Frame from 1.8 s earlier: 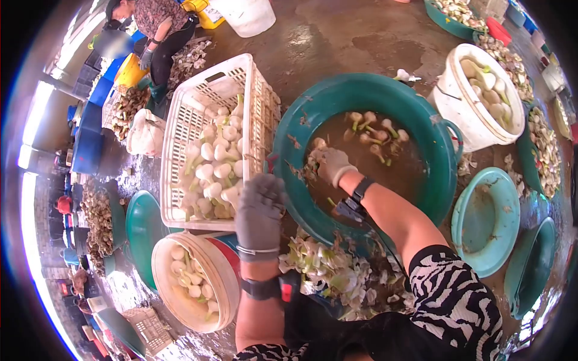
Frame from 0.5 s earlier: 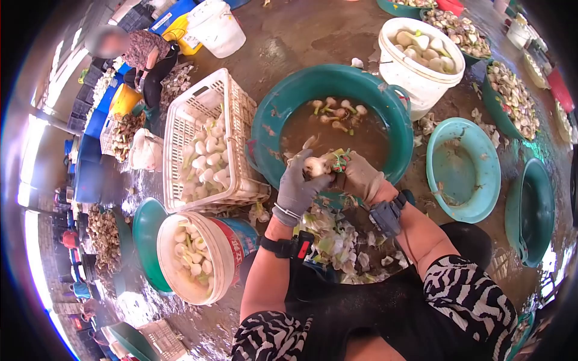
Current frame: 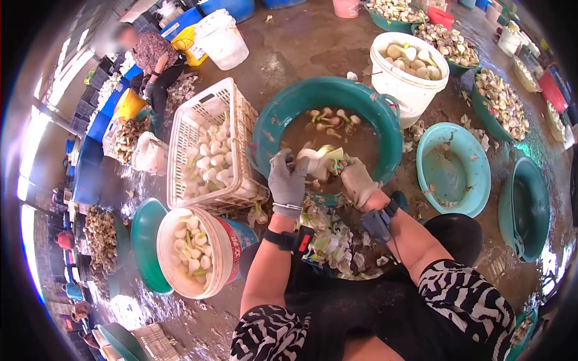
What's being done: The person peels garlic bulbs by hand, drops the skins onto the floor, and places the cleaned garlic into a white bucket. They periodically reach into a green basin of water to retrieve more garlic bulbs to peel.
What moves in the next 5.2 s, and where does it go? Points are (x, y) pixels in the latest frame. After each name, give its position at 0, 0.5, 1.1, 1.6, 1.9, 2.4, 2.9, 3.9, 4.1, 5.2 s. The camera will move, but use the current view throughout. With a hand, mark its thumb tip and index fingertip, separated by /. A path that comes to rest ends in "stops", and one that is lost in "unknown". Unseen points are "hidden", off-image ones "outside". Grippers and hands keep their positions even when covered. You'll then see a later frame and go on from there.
garlic bulb: (309, 161) (298, 162) (284, 146) (221, 145) hidden hidden hidden hidden hidden hidden
garlic bulb: hidden hidden hidden hidden (306, 167) (318, 167) (326, 184) (339, 206) (320, 211) hidden
left hand: (310, 160)/(302, 153) (283, 150)/(292, 147) (268, 140)/(280, 137) (218, 147)/(232, 145) (291, 145)/(285, 140) (324, 171)/(317, 158) (333, 186)/(327, 175) (335, 195)/(337, 190) (308, 198)/(320, 191) (204, 210)/(199, 200)
right hand: (325, 177)/(324, 167) (329, 182)/(326, 177) (305, 162)/(302, 153) (315, 177)/(318, 178) (311, 167)/(308, 165) (326, 175)/(321, 162) (338, 181)/(332, 180) (348, 211)/(343, 206) (333, 238)/(327, 236) (320, 230)/(321, 226)

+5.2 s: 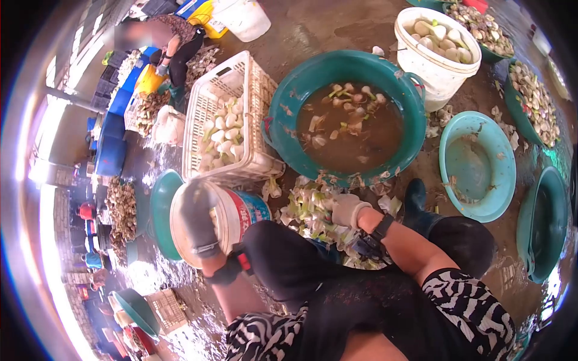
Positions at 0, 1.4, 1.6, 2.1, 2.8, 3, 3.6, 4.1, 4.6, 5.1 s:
garlic bulb: hidden hidden hidden (323, 129) (332, 150) (334, 151) (299, 152) (222, 171) hidden hidden
left hand: (204, 190)/(200, 180) (321, 136)/(318, 129) (322, 136)/(317, 126) (328, 138)/(315, 121) (325, 149)/(332, 145) (318, 142)/(328, 145) (283, 140)/(296, 137) (215, 168)/(219, 161) (317, 128)/(316, 124) (323, 132)/(310, 122)
right hand: (325, 214)/(328, 209) (349, 104)/(352, 101) (353, 120)/(354, 117) (333, 121)/(329, 130) (344, 150)/(339, 147) (346, 165)/(338, 155) (335, 196)/(330, 192) (333, 167)/(333, 163) (356, 130)/(358, 124) (366, 122)/(364, 120)

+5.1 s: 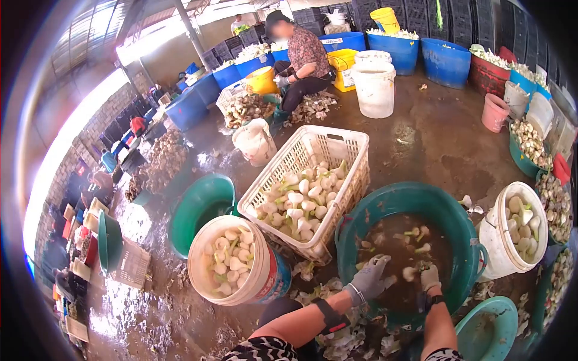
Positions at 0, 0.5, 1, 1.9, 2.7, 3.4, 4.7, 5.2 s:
garlic bulb: (409, 273) (386, 302) (373, 319) (372, 318) (370, 282) hidden hidden hidden
garlic bulb: hidden hidden hidden hidden hidden (376, 263) (380, 326) (371, 327)
left hand: (391, 275)/(387, 259) (388, 311)/(390, 291) (371, 334)/(377, 314) (373, 314)/(373, 315) (365, 265)/(377, 273) (381, 261)/(379, 243) (381, 321)/(386, 324) (376, 330)/(378, 321)
right hand: (422, 267)/(420, 265) (397, 296)/(390, 297) (387, 314)/(379, 311) (382, 324)/(382, 317) (352, 325)/(353, 319) (381, 265)/(378, 267) (388, 336)/(385, 334) (370, 333)/(369, 334)

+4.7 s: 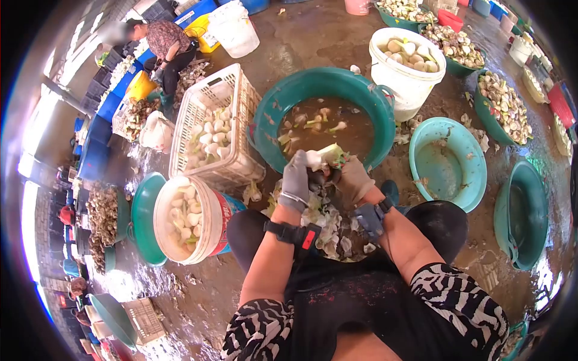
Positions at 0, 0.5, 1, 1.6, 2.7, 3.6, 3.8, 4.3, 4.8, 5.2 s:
garlic bulb: hidden hidden hidden hidden (311, 150) (311, 164) (315, 163) (311, 157) (303, 146) (265, 160)
left hand: (309, 153)/(317, 156) (314, 166)/(311, 161) (183, 171)/(171, 166) (302, 126)/(298, 121) (301, 142)/(312, 146) (309, 157)/(303, 154) (310, 159)/(310, 155) (294, 147)/(305, 140) (294, 143)/(295, 138) (264, 156)/(263, 151)
right hand: (328, 166)/(323, 164) (314, 175)/(313, 176) (307, 190)/(304, 188) (338, 131)/(338, 129) (321, 150)/(315, 149) (330, 163)/(328, 164) (330, 161)/(327, 167) (319, 197)/(315, 195) (307, 155)/(312, 159) (309, 176)/(311, 174)

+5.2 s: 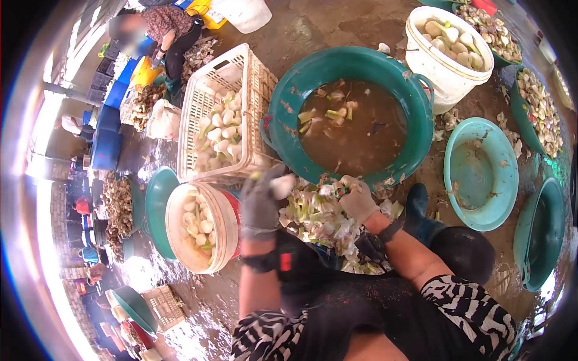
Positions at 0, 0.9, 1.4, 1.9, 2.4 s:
garlic bulb: hidden (349, 106) (317, 130) (325, 155) (325, 177)
left hand: (281, 180)/(279, 173) (321, 135)/(317, 127) (324, 137)/(313, 119) (329, 157)/(325, 147) (325, 171)/(322, 168)
right hand: (334, 191)/(336, 187) (351, 115)/(348, 107) (324, 129)/(320, 126) (340, 158)/(338, 155) (338, 193)/(338, 179)

